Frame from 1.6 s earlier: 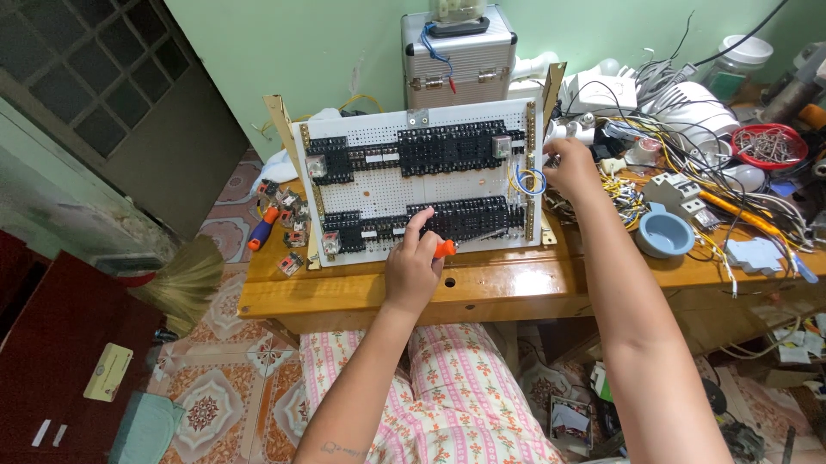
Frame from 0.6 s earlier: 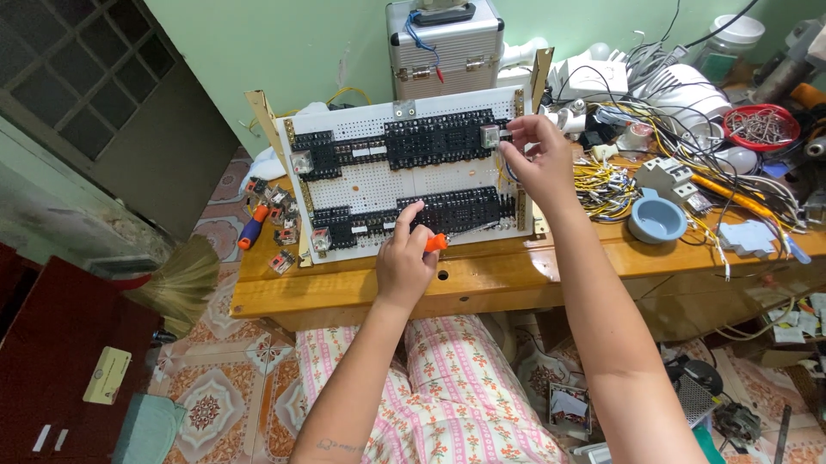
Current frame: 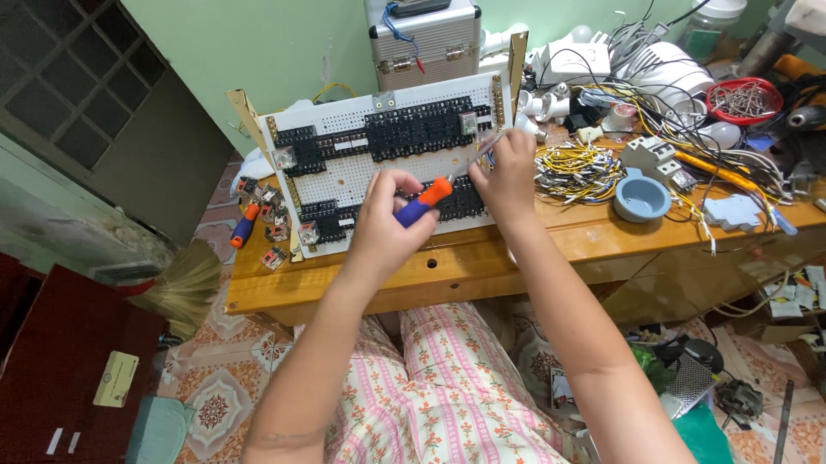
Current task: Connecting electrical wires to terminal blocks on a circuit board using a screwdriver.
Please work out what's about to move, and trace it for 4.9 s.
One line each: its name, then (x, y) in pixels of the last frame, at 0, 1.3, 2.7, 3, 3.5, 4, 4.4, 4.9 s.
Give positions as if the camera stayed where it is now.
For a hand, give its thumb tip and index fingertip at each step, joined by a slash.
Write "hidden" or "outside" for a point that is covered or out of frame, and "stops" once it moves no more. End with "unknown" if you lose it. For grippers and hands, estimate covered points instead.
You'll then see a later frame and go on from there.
orange and blue screwdriver: (439, 189) hidden hidden (516, 110) (492, 244) (461, 299) (458, 317) (462, 324)
short yellow wire: hidden hidden hidden hidden (524, 151) (531, 142) (540, 184) (540, 196)
left hand: (430, 218)/(417, 191) (497, 120)/(519, 105) (513, 103)/(508, 79) (523, 108)/(528, 96) (497, 255)/(501, 232) (451, 304)/(443, 281) (447, 319)/(439, 297) (450, 327)/(442, 303)
right hand: (475, 160)/(484, 152) (482, 161)/(485, 167) (490, 146)/(492, 146) (505, 162)/(506, 161) (558, 133)/(557, 133) (559, 134)/(538, 135) (508, 172)/(514, 161) (503, 178)/(518, 171)

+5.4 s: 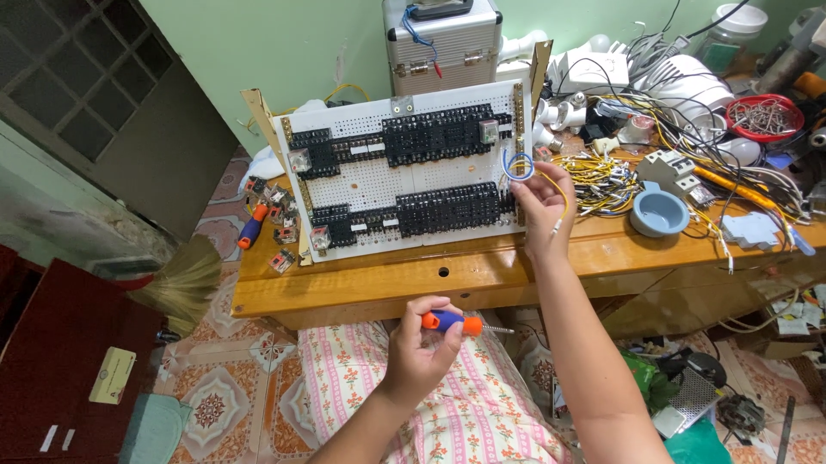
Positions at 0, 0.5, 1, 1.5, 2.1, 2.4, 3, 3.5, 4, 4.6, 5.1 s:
orange and blue screwdriver: (470, 326) (466, 304) (485, 202) (501, 208) (518, 215) (516, 212) hidden hidden (513, 209) (515, 215) (517, 220)
short yellow wire: (561, 193) (557, 177) (559, 174) (547, 176) (549, 183) (549, 184) (530, 165) stops
left hand: (460, 329)/(447, 305) (455, 314)/(448, 297) (482, 216)/(479, 194) (513, 213)/(526, 193) (543, 233)/(549, 227) (531, 232)/(535, 220) (540, 235)/(548, 190) (535, 227)/(547, 185) (538, 222)/(525, 188) (534, 224)/(536, 193) (545, 227)/(544, 191)
right hand: (513, 184)/(536, 166) (503, 173)/(528, 152) (506, 175)/(539, 142) (503, 189)/(531, 144) (499, 193)/(529, 152) stops

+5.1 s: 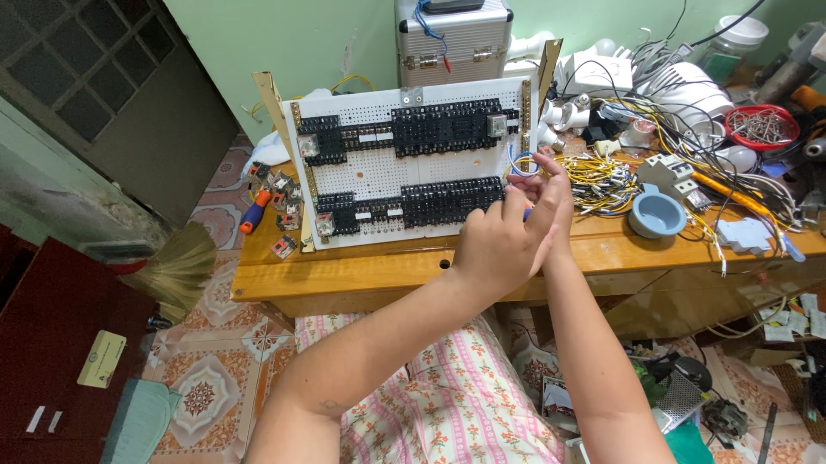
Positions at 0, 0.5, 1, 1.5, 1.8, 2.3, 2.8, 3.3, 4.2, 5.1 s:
orange and blue screwdriver: (525, 213) (507, 232) (396, 247) (398, 254) (398, 269) (410, 308) (417, 332) (411, 349) (408, 341) (399, 322)
short yellow wire: (534, 162) (554, 187) (581, 175) (614, 144) (598, 230) (514, 319) (511, 328) (469, 334) (533, 327) (584, 168)
left hand: (552, 221)/(554, 185) (521, 252)/(518, 230) (357, 236)/(364, 235) (360, 240)/(368, 238) (364, 249)/(373, 247) (444, 305)/(454, 293) (455, 330)/(456, 328) (442, 339)/(446, 333) (441, 333)/(443, 312) (399, 307)/(409, 293)
right hand: (510, 189)/(538, 154) (505, 189)/(538, 153) (553, 159)/(553, 151) (581, 128)/(583, 120) (544, 232)/(557, 200) (489, 319)/(476, 313) (485, 329)/(470, 327) (486, 338)/(473, 330) (557, 326)/(547, 318) (598, 170)/(596, 158)

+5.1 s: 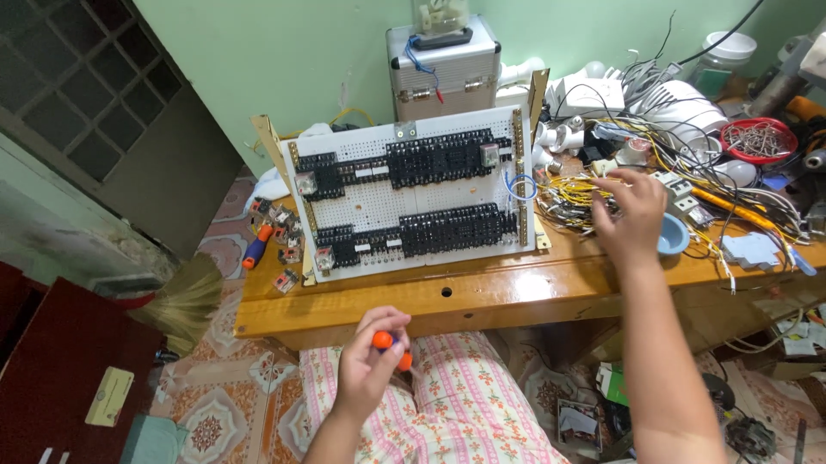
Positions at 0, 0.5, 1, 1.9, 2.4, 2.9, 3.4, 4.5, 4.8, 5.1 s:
orange and blue screwdriver: (403, 360) (421, 338) (385, 256) (487, 180) (511, 148) hidden hidden hidden hidden hidden
left hand: (402, 345)/(412, 329) (389, 321)/(394, 321) (407, 277)/(410, 263) (482, 192)/(458, 169) (532, 153)/(516, 140) (531, 160)/(538, 150) (506, 166)/(544, 144) (505, 160)/(521, 146) stops
right hand: (597, 194)/(595, 183) (529, 219)/(533, 202) (526, 225)/(532, 210) (540, 208)/(547, 199) (496, 187)/(503, 190) (499, 192)/(508, 196) (503, 194)/(508, 197) stops

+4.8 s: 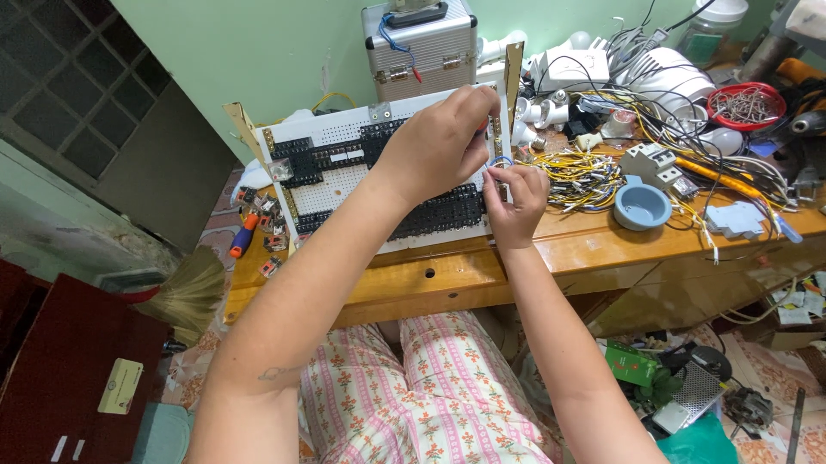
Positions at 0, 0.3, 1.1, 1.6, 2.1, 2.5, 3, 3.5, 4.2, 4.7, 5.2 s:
orange and blue screwdriver: hidden hidden hidden hidden hidden hidden (498, 128) (477, 198) (455, 225) (457, 217) (459, 214)
short white wire: (501, 162) (503, 161) hidden hidden hidden hidden hidden (521, 180) (525, 205) (525, 213) (529, 213)
left hand: (474, 130)/(491, 113) (478, 135)/(497, 118) (530, 136)/(528, 103) (528, 143)/(530, 72) (526, 145)/(520, 75) (520, 140)/(516, 67) (498, 133)/(528, 97) (487, 208)/(487, 173) (454, 236)/(444, 211) (461, 233)/(452, 212) (460, 232)/(452, 211)
right hand: (486, 172)/(490, 170) (489, 171)/(492, 170) (493, 174)/(494, 179) (494, 176)/(498, 182) (495, 176)/(500, 185) (498, 174)/(504, 190) (506, 176)/(511, 181) (560, 190)/(555, 180) (486, 182)/(509, 167) (482, 191)/(490, 185) (487, 188)/(491, 183)

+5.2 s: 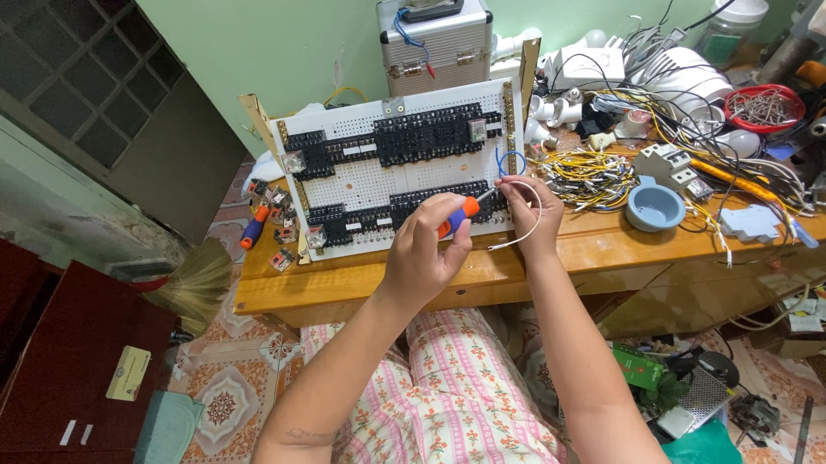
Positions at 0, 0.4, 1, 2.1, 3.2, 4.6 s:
orange and blue screwdriver: (470, 206) (474, 210) (482, 209) (516, 222) hidden (501, 214)
left hand: (470, 225)/(463, 203) (471, 226)/(471, 204) (484, 227)/(486, 211) (520, 233)/(534, 230) (514, 218)/(515, 195) (523, 236)/(523, 234)

